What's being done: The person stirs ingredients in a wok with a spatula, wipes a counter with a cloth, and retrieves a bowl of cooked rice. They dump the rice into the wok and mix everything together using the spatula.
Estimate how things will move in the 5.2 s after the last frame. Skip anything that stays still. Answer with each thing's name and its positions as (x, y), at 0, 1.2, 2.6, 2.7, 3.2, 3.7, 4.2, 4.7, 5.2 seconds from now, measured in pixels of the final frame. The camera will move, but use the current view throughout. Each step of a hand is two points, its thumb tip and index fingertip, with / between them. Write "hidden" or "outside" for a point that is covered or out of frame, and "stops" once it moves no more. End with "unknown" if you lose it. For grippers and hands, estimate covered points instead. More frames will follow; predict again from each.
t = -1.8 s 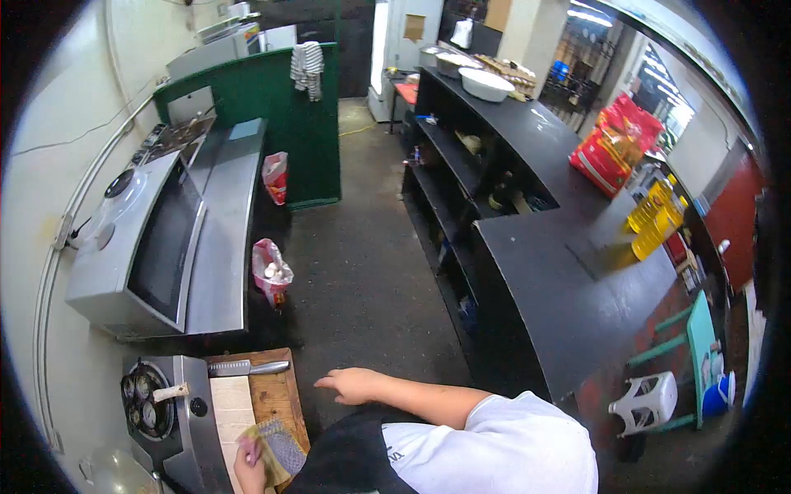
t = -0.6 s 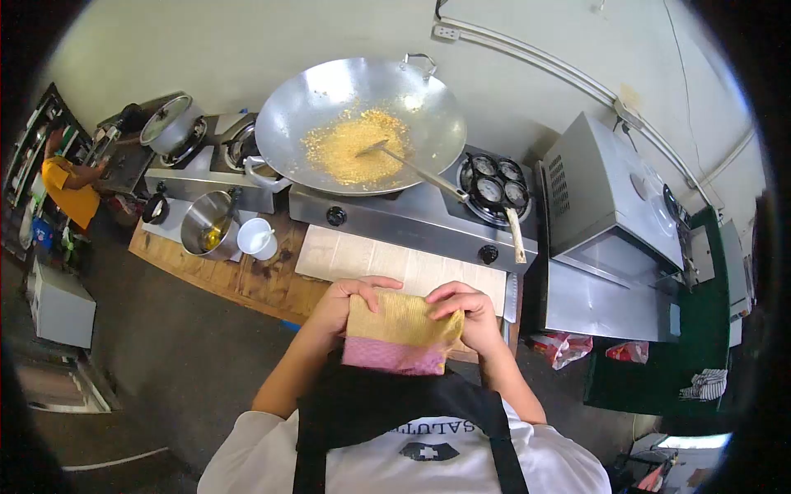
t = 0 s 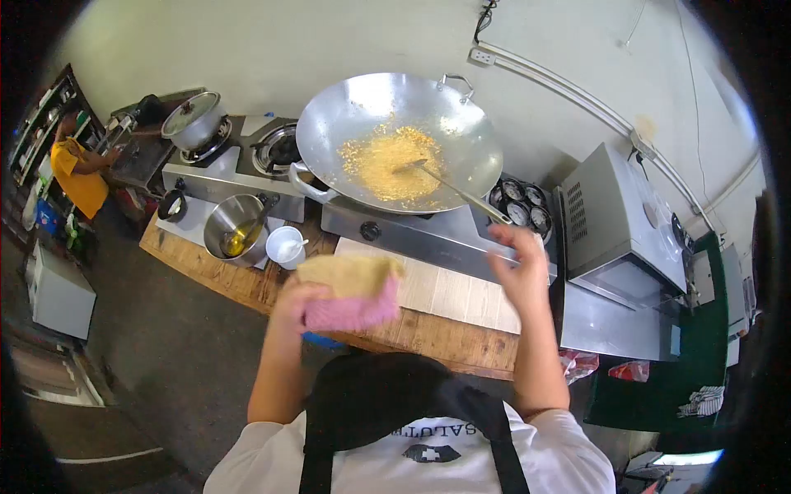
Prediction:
yellow, pink and grey pot holder: (351, 291) (302, 190) stops
long metal spatula: (455, 189) (451, 168) (435, 165) (420, 152) (456, 173) (411, 133) (435, 155) (460, 163) (401, 143)
left hand: (326, 291)/(335, 266) (302, 178)/(296, 171) stops
right hand: (491, 259)/(493, 236) (495, 156)/(510, 160) (479, 153)/(496, 160) (454, 144)/(469, 148) (497, 156)/(514, 158) (455, 123)/(476, 126) (468, 151)/(482, 155) (499, 148)/(520, 149) (433, 140)/(445, 137)

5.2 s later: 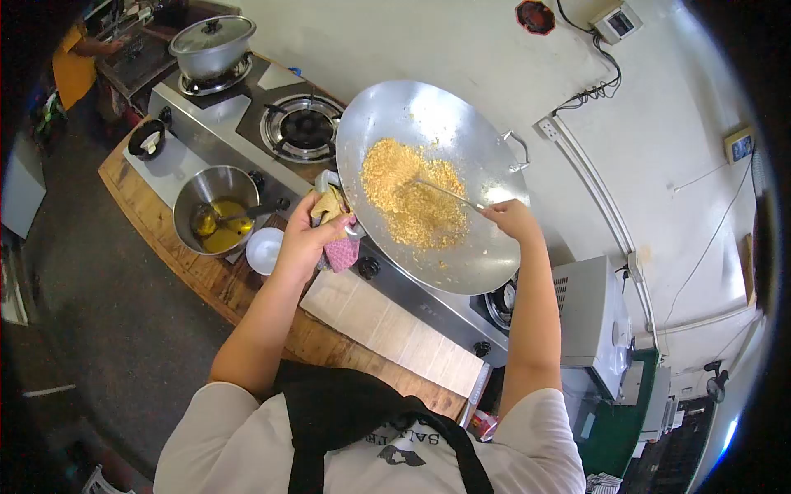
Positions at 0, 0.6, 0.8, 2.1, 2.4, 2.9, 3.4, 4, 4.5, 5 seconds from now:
yellow, pink and grey pot holder: (335, 227) (335, 226) (335, 228) (367, 237) (345, 226) (332, 209) (321, 220) (316, 324) (299, 342) (303, 361)
long metal spatula: (445, 191) (446, 166) (439, 209) (459, 264) (455, 270) (462, 172) (471, 235) (463, 228) (489, 200) (529, 246)
left hand: (346, 218)/(339, 194) (346, 218)/(338, 194) (342, 218)/(335, 195) (359, 214)/(370, 206) (334, 199)/(348, 189) (325, 181)/(338, 173) (309, 198)/(324, 192) (349, 337)/(346, 330) (298, 333)/(322, 335) (291, 349)/(317, 350)
right hand: (487, 214)/(495, 213) (482, 213)/(476, 188) (496, 260)/(484, 235) (501, 329)/(496, 314) (509, 336)/(500, 309) (483, 224)/(481, 212) (520, 288)/(509, 264) (508, 288)/(496, 263) (522, 252)/(515, 231) (578, 277)/(573, 258)

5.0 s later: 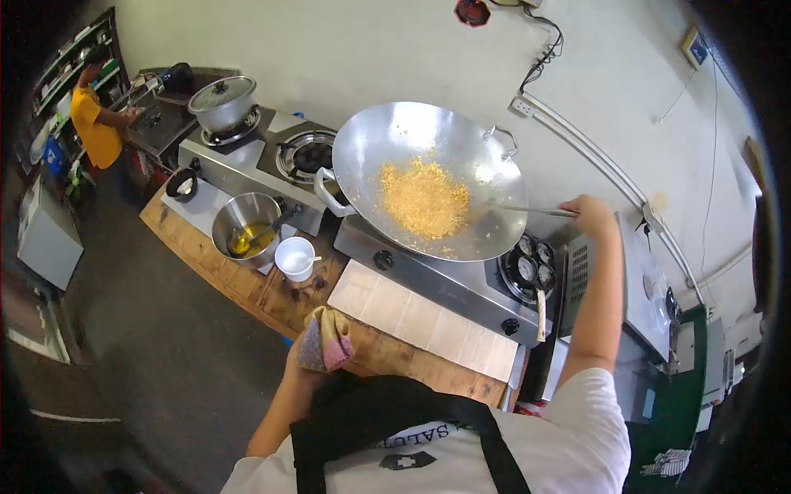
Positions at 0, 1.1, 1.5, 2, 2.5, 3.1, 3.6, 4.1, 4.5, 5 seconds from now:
yellow, pink and grey pot holder: (326, 340) (324, 355) (325, 352) (337, 322) (409, 327) (427, 334) stops
long metal spatula: (522, 209) (478, 166) (470, 200) (459, 222) (465, 243) (465, 243) (465, 243) hidden hidden hidden
left hand: (311, 318)/(333, 317) (304, 340)/(321, 333) (308, 334)/(322, 331) (335, 320)/(338, 315) (411, 366)/(427, 360) (646, 474)/outside (641, 493)/outside (593, 491)/(590, 491) (632, 462)/(630, 464) (636, 425)/(634, 426)
right hand: (573, 221)/(563, 204) (520, 194)/(512, 180) (517, 226)/(508, 210) (503, 262)/(495, 239) (466, 425)/(488, 410) (452, 478)/(455, 474) outside outside (571, 489)/(571, 488) (650, 413)/(653, 409)

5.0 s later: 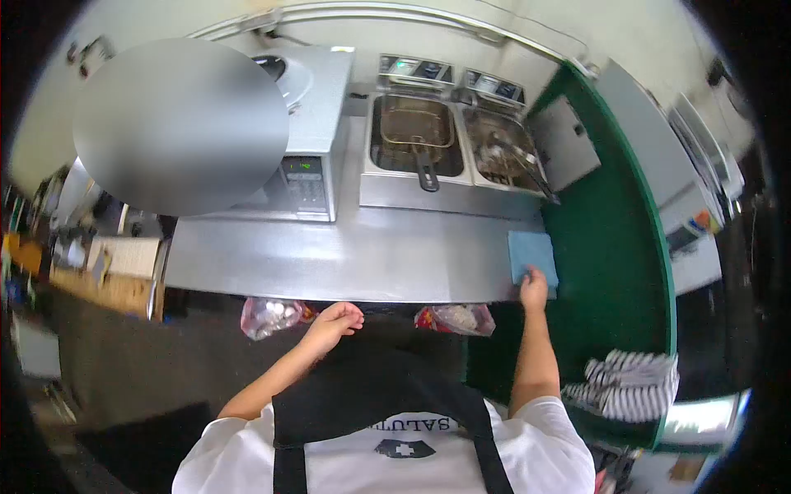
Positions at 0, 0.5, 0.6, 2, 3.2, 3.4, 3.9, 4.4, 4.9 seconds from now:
blue cloth: (531, 257) hidden hidden (401, 276) (176, 266) (220, 265) (411, 275) (529, 270) (532, 247)
left hand: (356, 315)/(360, 316) (391, 253)/(395, 259) (401, 217)/(406, 227) (252, 322)/(264, 326) (167, 369)/(173, 367) (189, 348)/(194, 348) (314, 305)/(320, 306) (383, 308)/(386, 309) (385, 327)/(385, 326)

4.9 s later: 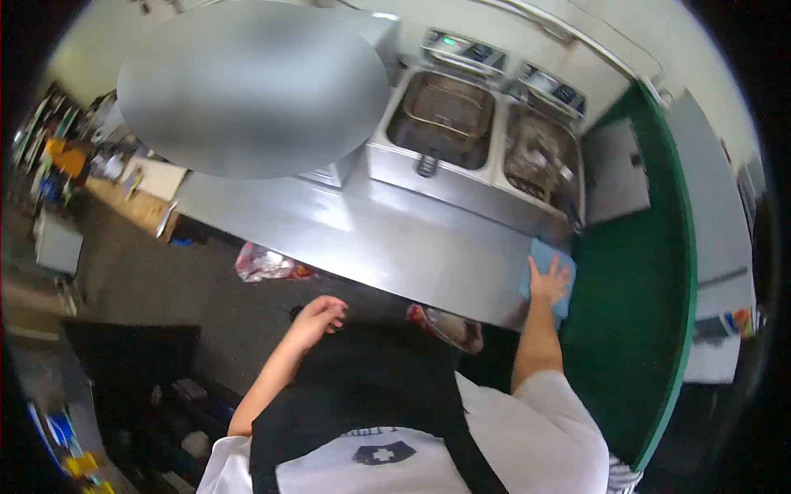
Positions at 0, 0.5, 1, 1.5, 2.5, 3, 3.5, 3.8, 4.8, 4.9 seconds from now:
yellow, pink and grey pot holder: (131, 180) (131, 180) (131, 180) (131, 180) (131, 180) (131, 180) (130, 183) (125, 186) (90, 170) (90, 163)
long metal spatula: hidden hidden hidden (125, 123) (125, 123) (125, 123) (125, 123) (125, 123) (127, 107) (126, 103)
blue cloth: (549, 277) (540, 296) hidden hidden hidden hidden hidden hidden hidden hidden
left hand: (339, 308)/(343, 307) (327, 319)/(331, 319) (272, 318)/(282, 320) (166, 338)/(172, 344) (150, 296)/(153, 296) (106, 235)/(111, 231) (121, 196)/(122, 193) (118, 193)/(124, 191) (85, 170)/(89, 165) (83, 166)/(87, 159)
right hand: (531, 262)/(560, 257) (522, 276)/(554, 274) (373, 292)/(393, 269) (200, 333)/(204, 333) (121, 224)/(123, 224) (131, 189)/(133, 177) (134, 184)/(136, 181) (127, 184)/(127, 183) (110, 112)/(113, 110) (109, 105)/(112, 103)

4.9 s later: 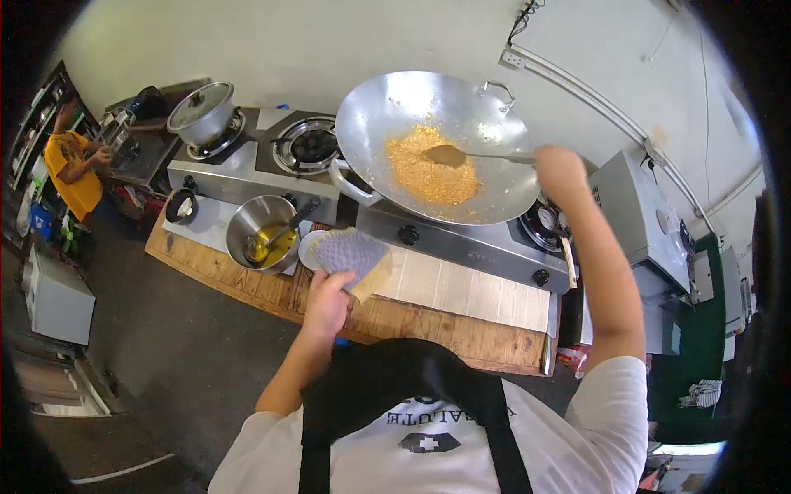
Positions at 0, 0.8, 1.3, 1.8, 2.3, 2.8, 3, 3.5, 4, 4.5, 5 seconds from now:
yellow, pink and grey pot holder: (353, 261) (348, 203) (351, 201) (353, 254) (348, 277) (353, 247) (356, 254) (345, 272) (364, 266) (357, 280) (360, 291)
long metal spatula: (484, 156) (508, 159) (483, 144) (487, 152) (466, 119) (507, 152) (510, 203) (440, 127) (510, 199) (453, 129) (464, 184)
left hand: (351, 273)/(350, 251) (351, 206)/(346, 190) (353, 207)/(349, 189) (343, 258)/(343, 240) (341, 282)/(340, 266) (341, 252)/(343, 237) (344, 259)/(346, 242) (333, 278)/(336, 262) (351, 271)/(353, 255) (346, 285)/(349, 269) (347, 292)/(357, 278)
right hand: (544, 171)/(545, 169) (548, 157)/(568, 156) (523, 149)/(544, 153) (527, 155)/(540, 156) (506, 138)/(505, 128) (571, 185)/(562, 163) (575, 214)/(563, 193) (485, 155)/(474, 137) (569, 221)/(557, 200) (493, 163)/(484, 145) (506, 228)/(501, 205)

